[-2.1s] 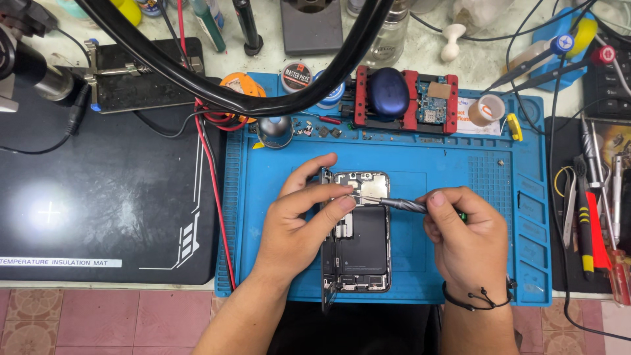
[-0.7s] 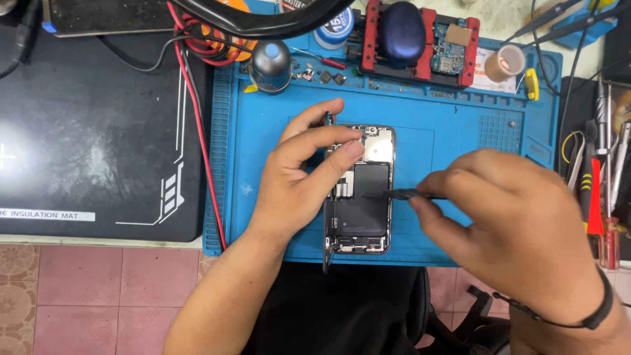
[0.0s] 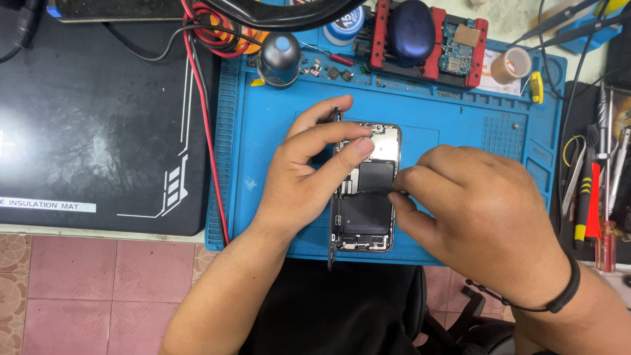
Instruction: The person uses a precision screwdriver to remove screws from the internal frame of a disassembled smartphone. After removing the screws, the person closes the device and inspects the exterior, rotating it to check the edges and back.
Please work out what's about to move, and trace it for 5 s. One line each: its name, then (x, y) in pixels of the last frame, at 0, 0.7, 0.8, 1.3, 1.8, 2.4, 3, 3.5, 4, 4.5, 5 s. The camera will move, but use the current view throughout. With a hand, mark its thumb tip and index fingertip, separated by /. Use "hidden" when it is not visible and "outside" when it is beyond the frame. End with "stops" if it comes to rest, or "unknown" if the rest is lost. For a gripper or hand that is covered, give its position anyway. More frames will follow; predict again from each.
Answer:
precision screwdriver with green cap: (394, 192) (362, 193) (362, 193) (366, 191) (442, 145) (433, 152) (434, 152) (435, 152) (433, 153) (432, 151) (422, 171)
left hand: (365, 152)/(367, 133) (363, 150)/(365, 132) (363, 150)/(365, 132) (362, 149)/(363, 129) (356, 157)/(358, 137) (354, 163)/(355, 144) (355, 164)/(355, 147) (359, 166)/(357, 151) (360, 167)/(359, 152) (361, 166)/(355, 134) (363, 150)/(324, 84)
right hand: (396, 203)/(409, 190) (375, 199)/(389, 180) (379, 201)/(390, 183) (385, 205)/(398, 194) (450, 152)/(466, 136) (440, 155)/(452, 143) (440, 154)/(450, 144) (444, 154)/(453, 144) (442, 154)/(452, 142) (447, 151)/(455, 141) (422, 178)/(436, 164)

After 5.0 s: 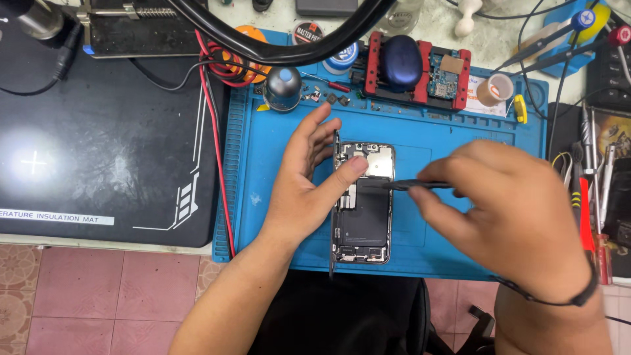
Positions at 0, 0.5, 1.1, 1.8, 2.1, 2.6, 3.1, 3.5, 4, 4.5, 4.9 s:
black smartphone: (363, 203) (364, 203) (361, 203) (361, 205) (360, 204) (364, 203) (354, 203) (345, 204) (347, 200) (338, 197) (344, 196)
precision screwdriver with green cap: (414, 184) (390, 179) (366, 180) (405, 185) (421, 187) (445, 191) (431, 212) stops
left hand: (361, 167)/(323, 106) (362, 165)/(339, 117) (354, 157)/(341, 119) (352, 157)/(340, 119) (351, 156)/(341, 118) (354, 158)/(339, 122) (337, 154)/(324, 120) (325, 152)/(315, 119) (313, 149)/(311, 114) (297, 177)/(291, 144) (286, 183)/(283, 150)
right hand: (416, 192)/(429, 179) (388, 189)/(400, 174) (372, 190)/(380, 167) (360, 185)/(357, 141) (364, 184)/(348, 140) (465, 208)/(470, 193) (425, 230)/(432, 219) (318, 283)/(344, 240) (316, 258)/(341, 213) (343, 253)/(359, 211) (304, 263)/(320, 217)

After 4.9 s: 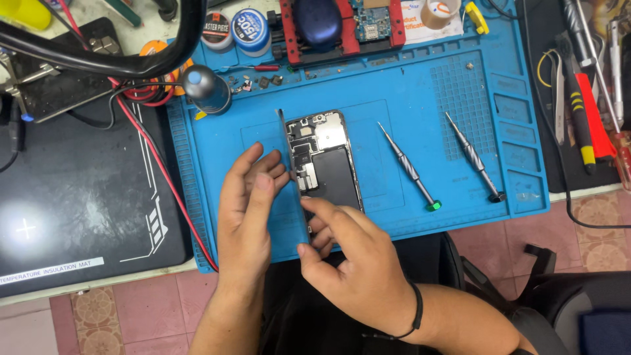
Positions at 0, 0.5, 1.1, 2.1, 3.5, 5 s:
left hand: (264, 178)/(258, 146) (279, 193)/(259, 159) (294, 190)/(271, 154) (289, 187)/(270, 153) (285, 198)/(264, 159) (292, 198)/(267, 158)
right hand: (303, 249)/(304, 202) (354, 225)/(354, 184) (353, 211)/(357, 180) (348, 188)/(357, 155) (343, 189)/(352, 156) (348, 189)/(357, 155)

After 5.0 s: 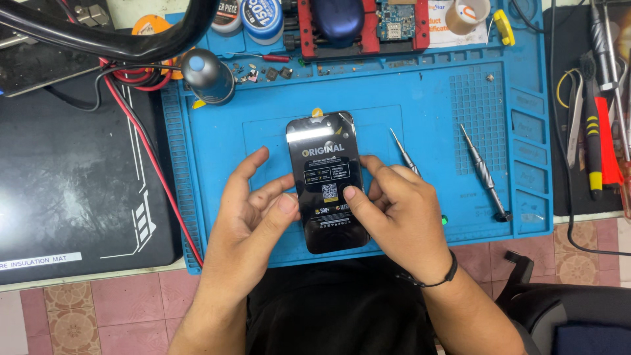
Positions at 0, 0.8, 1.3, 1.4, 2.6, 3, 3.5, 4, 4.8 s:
black smartphone: (328, 182) (333, 181) (336, 175) (326, 172) (337, 213) (322, 234) (338, 237) (348, 244) (350, 249)
left hand: (289, 198)/(264, 152) (279, 196)/(267, 159) (255, 221)/(236, 175) (248, 223)/(229, 176) (343, 267)/(288, 156) (329, 289)/(277, 178) (350, 298)/(300, 199) (360, 303)/(310, 230) (363, 310)/(317, 242)
right hand: (347, 192)/(359, 157) (347, 221)/(384, 154) (297, 233)/(358, 151) (290, 228)/(348, 148) (358, 286)/(349, 202) (346, 310)/(330, 230) (364, 306)/(349, 240) (375, 301)/(365, 240) (373, 304)/(367, 245)

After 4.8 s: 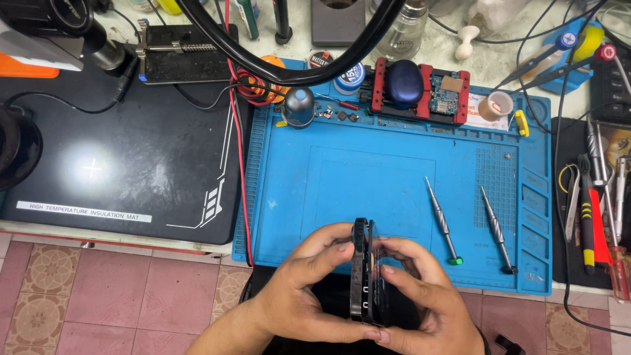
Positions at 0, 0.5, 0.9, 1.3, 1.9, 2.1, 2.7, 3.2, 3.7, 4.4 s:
black smartphone: (367, 273) (369, 276) (370, 276) (368, 276) (359, 280) (356, 280) (351, 279) (353, 282) (354, 282) (363, 284)
left hand: (368, 336)/(351, 251) (365, 337)/(351, 257) (367, 339)/(354, 255) (362, 340)/(357, 246) (353, 343)/(344, 250) (349, 343)/(341, 250) (348, 344)/(339, 247) (348, 346)/(340, 253) (345, 347)/(342, 255) (351, 347)/(354, 245)
right hand: (375, 336)/(383, 273) (376, 335)/(379, 272) (378, 336)/(379, 273) (372, 340)/(380, 274) (364, 342)/(369, 280) (358, 342)/(364, 280) (357, 341)/(362, 283) (359, 345)/(364, 286) (360, 346)/(362, 284) (360, 352)/(380, 283)

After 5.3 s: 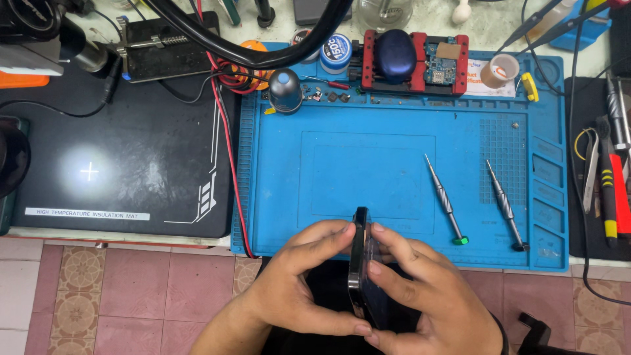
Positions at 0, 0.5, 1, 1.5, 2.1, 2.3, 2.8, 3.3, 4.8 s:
black smartphone: (366, 269) (364, 271) (361, 272) (362, 274) (362, 278) (363, 280) (359, 277) (357, 274) (360, 252)
left hand: (361, 331)/(352, 233) (358, 337)/(352, 240) (355, 336)/(351, 236) (358, 339)/(351, 240) (355, 344)/(351, 247) (355, 345)/(353, 249) (350, 340)/(347, 245) (350, 339)/(347, 243) (358, 310)/(348, 202)
right hand: (368, 331)/(367, 265) (367, 338)/(365, 275) (363, 337)/(359, 274) (365, 340)/(362, 278) (362, 342)/(364, 281) (362, 345)/(364, 285) (357, 341)/(358, 281) (354, 341)/(358, 280) (362, 325)/(360, 228)

